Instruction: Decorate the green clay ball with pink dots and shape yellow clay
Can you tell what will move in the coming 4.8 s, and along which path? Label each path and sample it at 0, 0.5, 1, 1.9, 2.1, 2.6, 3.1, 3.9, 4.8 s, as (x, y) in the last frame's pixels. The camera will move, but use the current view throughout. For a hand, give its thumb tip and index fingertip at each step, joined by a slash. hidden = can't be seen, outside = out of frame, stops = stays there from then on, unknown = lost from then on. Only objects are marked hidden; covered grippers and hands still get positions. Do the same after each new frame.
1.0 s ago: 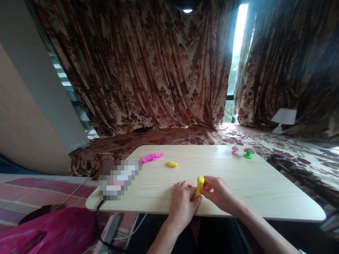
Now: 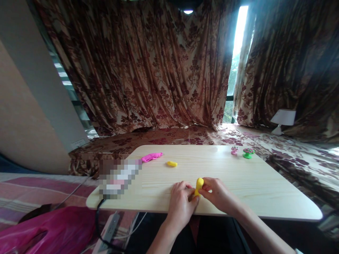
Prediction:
large yellow clay piece: (199, 186) (198, 185) (198, 186) (198, 187) (199, 188) (193, 189) (192, 190) (191, 190) (178, 194)
left hand: (197, 196)/(198, 196) (197, 197)/(198, 196) (197, 195)/(198, 195) (197, 196)/(199, 194) (197, 198)/(199, 192) (194, 196)/(194, 196) (194, 199)/(193, 197) (193, 189)/(198, 190) (178, 187)/(181, 197)
right hand: (201, 191)/(201, 193) (201, 188)/(199, 189) (201, 186)/(198, 187) (203, 190)/(197, 188) (204, 189)/(195, 186) (196, 190)/(195, 191) (197, 191)/(189, 184) (198, 194)/(191, 196) (186, 188)/(183, 187)

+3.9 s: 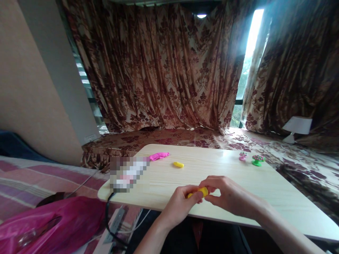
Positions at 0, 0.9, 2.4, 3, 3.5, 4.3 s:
large yellow clay piece: (200, 193) (187, 195) (206, 188) (205, 190) (206, 190) (208, 194)
left hand: (202, 192)/(207, 193) (187, 188)/(190, 199) (206, 194)/(208, 192) (203, 193)/(204, 192) (203, 195)/(204, 190) (184, 186)/(188, 177)
right hand: (207, 197)/(200, 198) (196, 190)/(192, 188) (211, 188)/(205, 181) (207, 187)/(202, 186) (212, 186)/(207, 186) (204, 196)/(204, 180)

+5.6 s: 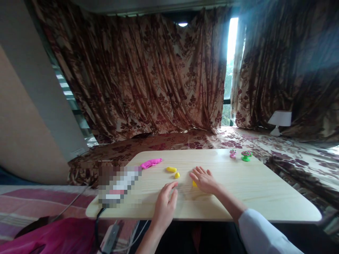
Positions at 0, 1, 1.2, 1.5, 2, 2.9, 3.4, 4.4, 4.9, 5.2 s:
large yellow clay piece: (195, 184) (201, 187) (201, 195) (198, 187) (197, 191) (200, 187) (200, 189) (200, 190) (198, 194) (200, 191)
left hand: (176, 189)/(179, 182) (202, 191)/(204, 192) (201, 191)/(205, 192) (201, 190)/(203, 194) (202, 190)/(203, 193) (202, 190)/(201, 196) (203, 191)/(202, 197) (205, 194)/(203, 193) stops
right hand: (191, 174)/(191, 169) (195, 171)/(190, 161) (182, 175)/(183, 164) (185, 166)/(185, 156) (190, 171)/(189, 165) (203, 184)/(198, 183) (202, 183)/(200, 186) (199, 182)/(201, 186) (183, 172)/(184, 166) (185, 167)/(184, 164)

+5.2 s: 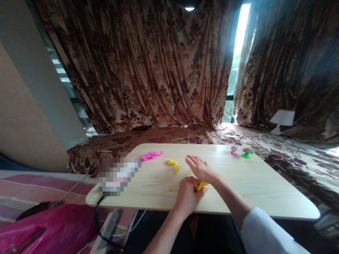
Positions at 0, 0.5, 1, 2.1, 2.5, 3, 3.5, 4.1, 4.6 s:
large yellow clay piece: (201, 186) (197, 180) (199, 185) (204, 184) (206, 192) (210, 198) (207, 197) (206, 195) hidden
left hand: (205, 189)/(205, 190) (195, 178)/(197, 177) (200, 188)/(199, 180) (197, 186)/(199, 184) (177, 189)/(181, 184) stops
right hand: (187, 161)/(185, 158) (203, 190)/(198, 175) (207, 192)/(202, 181) (208, 182)/(203, 170) (193, 202)/(195, 181) (194, 220)/(194, 192) (192, 216)/(195, 188) (192, 213)/(194, 187) (189, 181)/(189, 170)

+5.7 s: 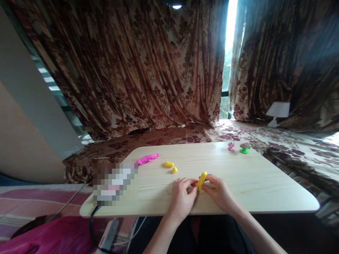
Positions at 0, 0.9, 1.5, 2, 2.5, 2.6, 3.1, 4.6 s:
large yellow clay piece: (202, 180) (197, 181) (197, 181) (198, 181) (196, 184) stops
right hand: (202, 186)/(198, 183) (199, 185)/(198, 188) (200, 187)/(201, 190) (201, 187)/(202, 192) (201, 188)/(198, 189) (200, 189)/(198, 190) (200, 188)/(200, 193) (198, 185)/(197, 189)

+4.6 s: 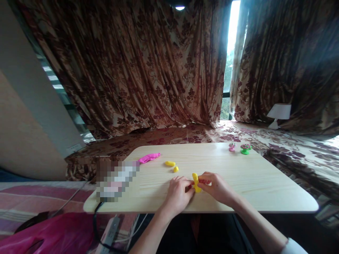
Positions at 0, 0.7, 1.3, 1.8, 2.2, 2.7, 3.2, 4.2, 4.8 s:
right hand: (199, 184)/(198, 188) (199, 186)/(200, 192) (202, 186)/(199, 188) (202, 186)/(199, 187) (201, 187)/(203, 193) (201, 187)/(203, 192) (201, 189)/(200, 189) (199, 189)/(197, 189) (198, 189)/(199, 193)

